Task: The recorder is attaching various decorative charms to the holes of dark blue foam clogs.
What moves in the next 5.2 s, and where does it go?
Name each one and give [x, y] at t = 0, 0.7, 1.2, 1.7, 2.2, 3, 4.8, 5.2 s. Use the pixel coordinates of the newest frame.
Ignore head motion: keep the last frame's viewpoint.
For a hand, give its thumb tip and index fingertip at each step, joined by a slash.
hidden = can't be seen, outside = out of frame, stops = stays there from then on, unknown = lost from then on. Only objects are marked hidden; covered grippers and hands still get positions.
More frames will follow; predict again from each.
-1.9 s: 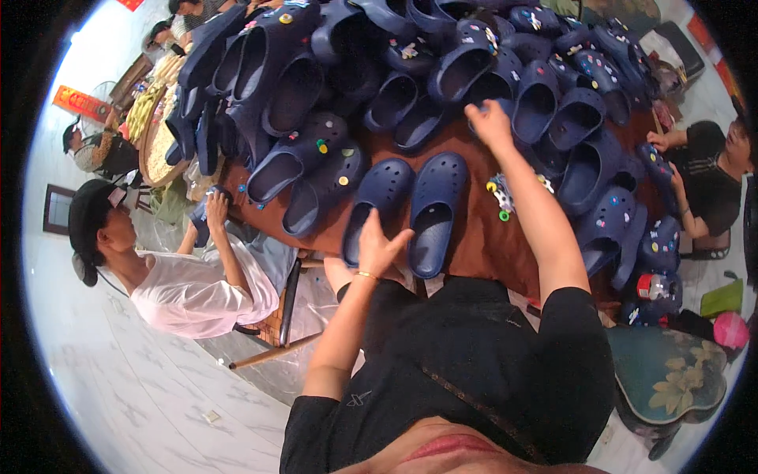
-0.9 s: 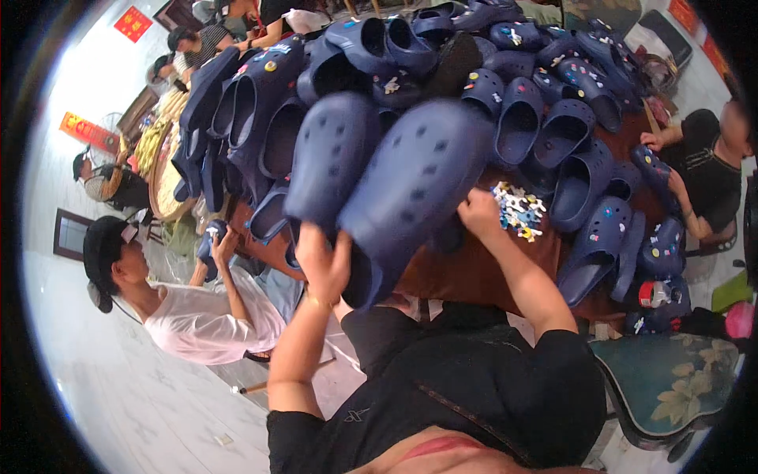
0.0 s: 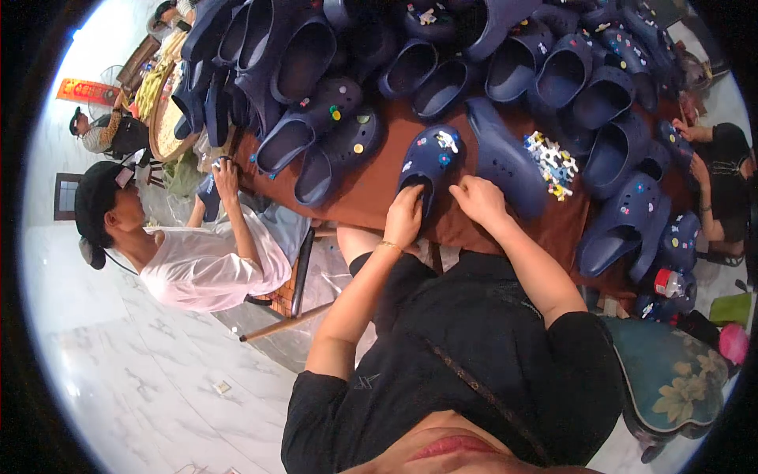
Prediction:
dark blue foam clog: [507, 160] [506, 132] [513, 67] stops
left hand: [420, 202]/[422, 189] [428, 199]/[430, 190] [429, 196]/[433, 188] [446, 200]/[443, 198] [437, 190]/[435, 188] [437, 192]/[436, 191] [433, 189]/[429, 179] [434, 192]/[428, 194]
right hand: [455, 190]/[464, 191] [542, 163]/[553, 142] [510, 110]/[506, 107] [460, 155]/[443, 144] [456, 146]/[454, 134] [453, 165]/[451, 154] [394, 179]/[404, 172] [446, 143]/[452, 140]

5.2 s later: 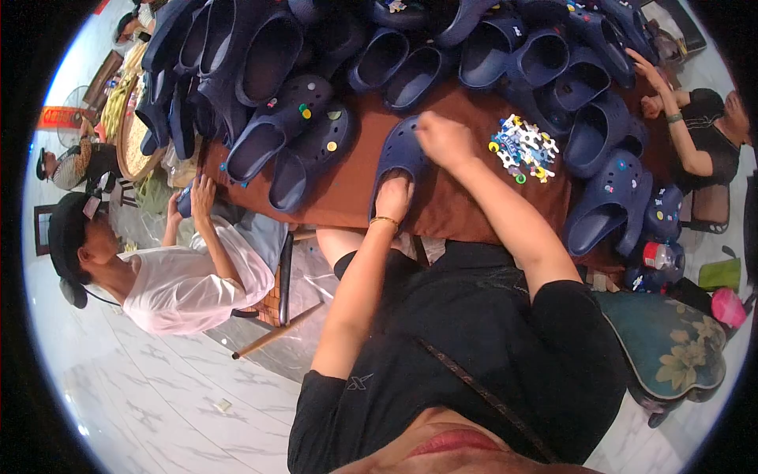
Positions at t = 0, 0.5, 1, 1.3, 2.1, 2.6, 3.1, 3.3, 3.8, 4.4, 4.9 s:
dark blue foam clog: [400, 159] [377, 158] [380, 166] [379, 163] [362, 160] [365, 173] stops
dark blue foam clog: [398, 12] [398, 12] [398, 12] [387, 8] [437, 187] [452, 189] [411, 191] [404, 191] [409, 186] [404, 190] [411, 181]
left hand: [413, 183]/[407, 185] [383, 184]/[378, 182] [386, 188]/[379, 189] [385, 187]/[379, 190] [354, 191]/[362, 181] [429, 202]/[422, 180] [429, 202]/[414, 202] [429, 199]/[416, 201] [430, 198]/[420, 197] [430, 199]/[417, 206] [434, 191]/[423, 200]
right hand: [423, 131]/[429, 128] [469, 100]/[472, 87] [417, 21]/[409, 0] [411, 32]/[413, 0] [509, 215]/[495, 195] [516, 200]/[497, 195] [436, 156]/[432, 142] [402, 167]/[412, 162] [427, 152]/[438, 154] [413, 150]/[427, 146] [438, 146]/[447, 150]

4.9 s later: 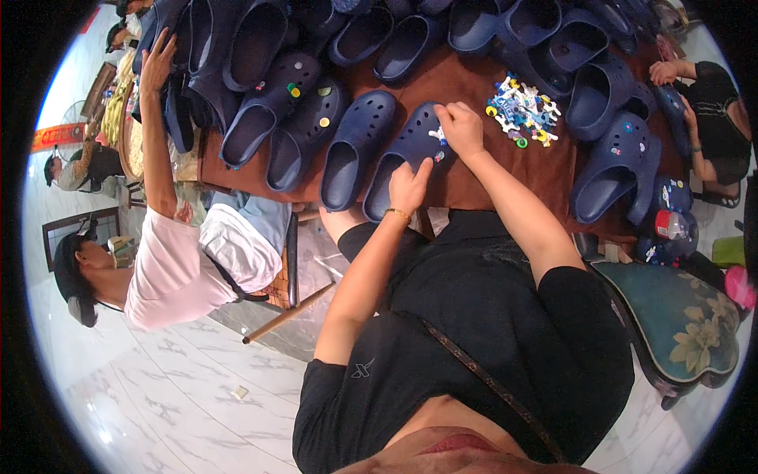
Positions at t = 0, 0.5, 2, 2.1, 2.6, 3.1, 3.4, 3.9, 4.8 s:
dark blue foam clog: [358, 147] [358, 147] [358, 147] [358, 147] [358, 147] [358, 144] [405, 144] [417, 135] [416, 151]
dark blue foam clog: [407, 152] [414, 147] [418, 145] [420, 146] [414, 158] [596, 64] [602, 69] stops
left hand: [431, 160]/[422, 171] [438, 149]/[426, 172] [444, 152]/[427, 176] [447, 162]/[428, 178] [346, 172]/[338, 167] [372, 163]/[358, 158] [403, 176]/[402, 164] [407, 146]/[410, 145] [419, 150]/[428, 143]
right hand: [432, 115]/[443, 118] [428, 123]/[444, 130] [463, 111]/[473, 122] [489, 91]/[500, 98] [422, 166]/[441, 131] [624, 80]/[635, 68] [613, 87]/[627, 80] [513, 121]/[520, 109] [451, 134]/[456, 131]

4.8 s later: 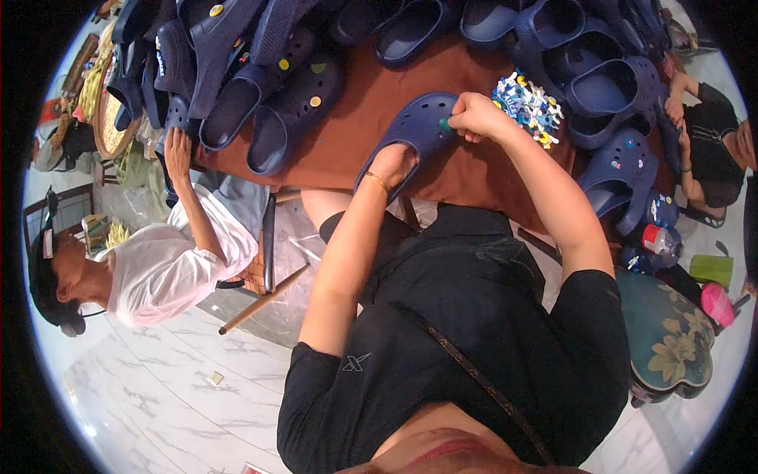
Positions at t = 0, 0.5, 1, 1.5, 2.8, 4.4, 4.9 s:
dark blue foam clog: [412, 137] [413, 134] [414, 134] [414, 136] [410, 138] [396, 135] [400, 135]
white and blue figure charm: hidden hidden hidden [436, 104] [421, 106] [407, 106] [407, 106]
left hand: [415, 137]/[425, 129] [412, 136]/[421, 127] [406, 135]/[415, 127] [412, 126]/[422, 120] [408, 134]/[416, 128] [387, 140]/[394, 133] [393, 135]/[401, 128]
right hand: [452, 124]/[457, 121] [453, 123]/[455, 121] [498, 79]/[513, 85] [437, 101]/[449, 107] [429, 108]/[428, 101] [522, 115]/[524, 107] [507, 110]/[511, 108]

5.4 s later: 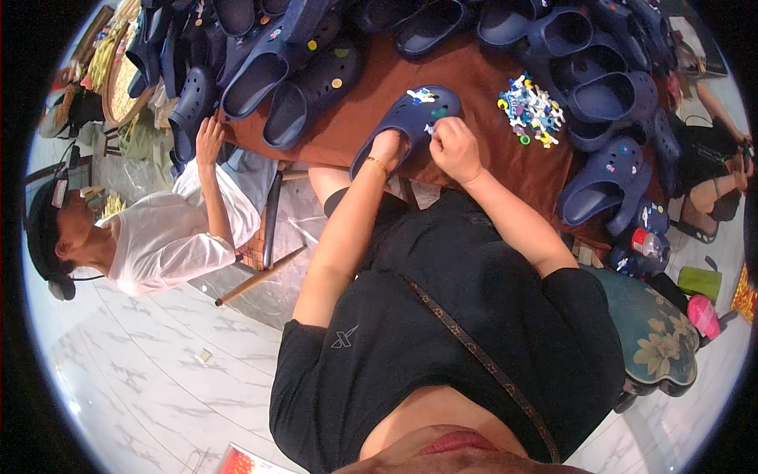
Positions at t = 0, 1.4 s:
left hand: [404, 121]/[413, 115] [430, 140]/[415, 146]

